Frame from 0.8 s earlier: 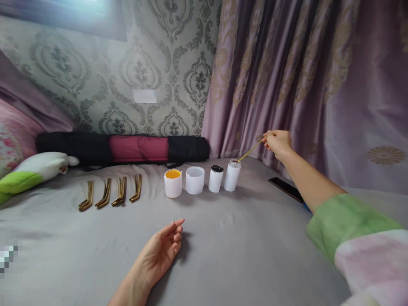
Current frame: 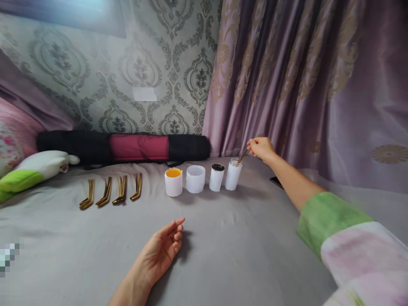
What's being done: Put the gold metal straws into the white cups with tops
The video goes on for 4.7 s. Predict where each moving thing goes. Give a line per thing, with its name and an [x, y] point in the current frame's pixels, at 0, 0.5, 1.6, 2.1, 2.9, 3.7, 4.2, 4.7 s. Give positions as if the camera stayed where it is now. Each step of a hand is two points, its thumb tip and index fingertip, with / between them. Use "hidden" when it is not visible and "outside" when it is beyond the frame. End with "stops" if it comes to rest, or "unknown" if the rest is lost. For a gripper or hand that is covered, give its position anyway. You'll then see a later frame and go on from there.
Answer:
right hand: [249, 141]/[247, 145] [242, 147]/[241, 151] [241, 154]/[239, 157] [239, 155]/[238, 158] [239, 155]/[240, 158] [243, 155]/[242, 157] [248, 157]/[246, 160] [244, 163]/[242, 166]

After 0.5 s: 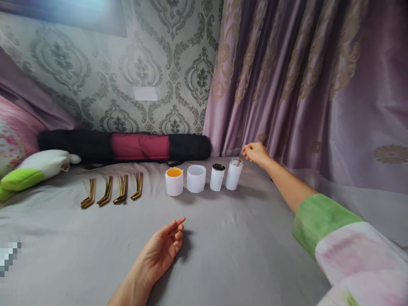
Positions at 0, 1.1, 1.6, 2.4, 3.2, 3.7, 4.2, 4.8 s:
right hand: [243, 147]/[242, 151] [242, 154]/[240, 157] [240, 154]/[239, 158] [240, 155]/[241, 158] [244, 155]/[243, 157] [249, 156]/[247, 160] [245, 163]/[243, 166] [214, 186]/[214, 191]

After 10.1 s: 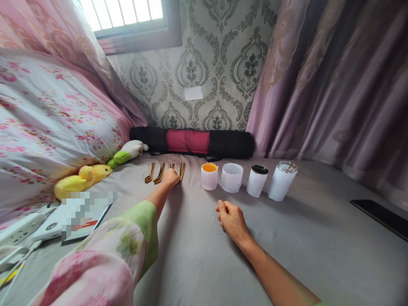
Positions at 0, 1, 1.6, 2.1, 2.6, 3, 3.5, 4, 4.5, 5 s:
gold metal straw: hidden hidden [181, 176] [186, 176] [188, 182] [190, 185] [196, 187] [207, 187] [218, 191] [221, 193]
right hand: [220, 201]/[217, 212] [220, 202]/[217, 212] [220, 202]/[217, 212] [221, 202]/[216, 212] [220, 202]/[217, 212] [219, 202]/[216, 212] [218, 204]/[215, 211] [217, 204]/[215, 209] [223, 198]/[217, 202] [226, 194]/[220, 199]

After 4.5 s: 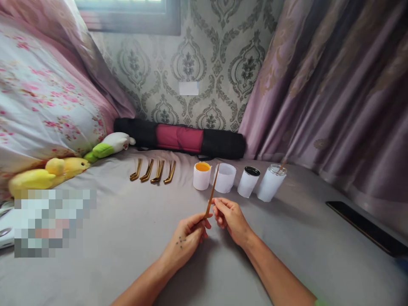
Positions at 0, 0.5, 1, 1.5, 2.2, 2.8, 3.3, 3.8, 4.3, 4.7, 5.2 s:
gold metal straw: [212, 192] [215, 195] [215, 200] [215, 200] [215, 200] [217, 197] [217, 200] [219, 201] [220, 201] [220, 205] [222, 206]
left hand: [207, 223]/[214, 214] [209, 226]/[216, 218] [208, 232]/[217, 224] [211, 231]/[217, 225] [208, 224]/[215, 225] [203, 223]/[208, 221] [202, 223]/[205, 219] [199, 222]/[203, 217] stops
right hand: [217, 200]/[210, 204] [221, 196]/[213, 201] [217, 197]/[211, 202] [215, 201]/[212, 205] [215, 202]/[211, 205] [216, 202]/[210, 203] [216, 202]/[212, 203] [218, 203]/[213, 203] [223, 197]/[219, 198] [242, 189]/[236, 190] [247, 188]/[244, 191]

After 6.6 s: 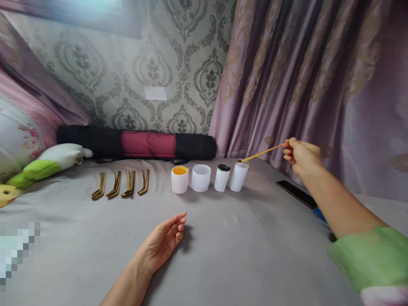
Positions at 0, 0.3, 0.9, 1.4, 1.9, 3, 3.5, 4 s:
gold metal straw: [263, 153] [266, 150] [257, 152] [250, 155] [245, 157] [243, 161] stops
right hand: [289, 139]/[287, 142] [291, 137]/[288, 140] [276, 136]/[272, 140] [261, 138]/[258, 141] [249, 141]/[248, 145] [243, 152]/[243, 153] stops

